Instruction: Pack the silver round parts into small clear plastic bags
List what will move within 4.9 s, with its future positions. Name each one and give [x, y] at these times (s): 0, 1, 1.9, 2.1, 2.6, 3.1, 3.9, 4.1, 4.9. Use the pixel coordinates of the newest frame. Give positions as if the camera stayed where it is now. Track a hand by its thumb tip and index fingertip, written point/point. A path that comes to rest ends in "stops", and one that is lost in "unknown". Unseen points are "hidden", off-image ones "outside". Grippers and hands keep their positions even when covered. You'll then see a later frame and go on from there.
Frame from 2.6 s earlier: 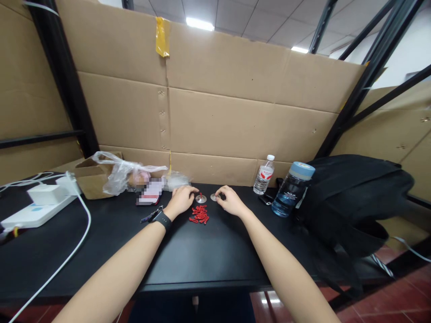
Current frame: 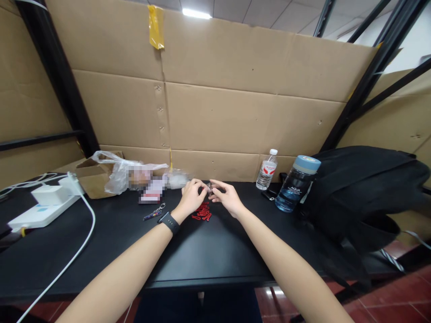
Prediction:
silver round part with red stem: [210, 189] [233, 183] [219, 194] [219, 194] [218, 192] [215, 193] [215, 187] [207, 189] [210, 190]
left hand: [207, 188]/[207, 190] [199, 184]/[203, 181] [207, 199]/[211, 200] [206, 197]/[209, 199] [207, 200]/[211, 200] [208, 202]/[213, 203] [206, 195]/[212, 198] [199, 193]/[208, 186] [203, 190]/[204, 183]
right hand: [212, 189]/[211, 182] [227, 188]/[228, 178] [216, 202]/[216, 195] [215, 202]/[216, 196] [212, 200]/[215, 196] [214, 197]/[213, 195] [212, 193]/[216, 188] [220, 187]/[217, 184] [218, 190]/[216, 183]

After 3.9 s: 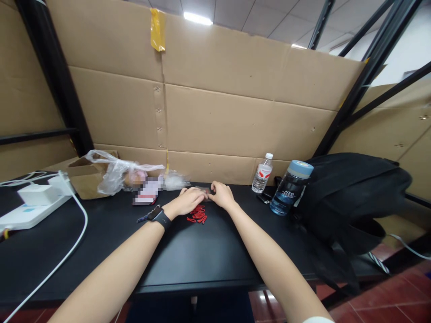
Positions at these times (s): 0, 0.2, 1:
left hand: [202, 198]/[208, 200] [195, 195]/[204, 188] [199, 192]/[200, 185]
right hand: [208, 195]/[212, 190] [216, 189]/[213, 186] [215, 192]/[212, 185]

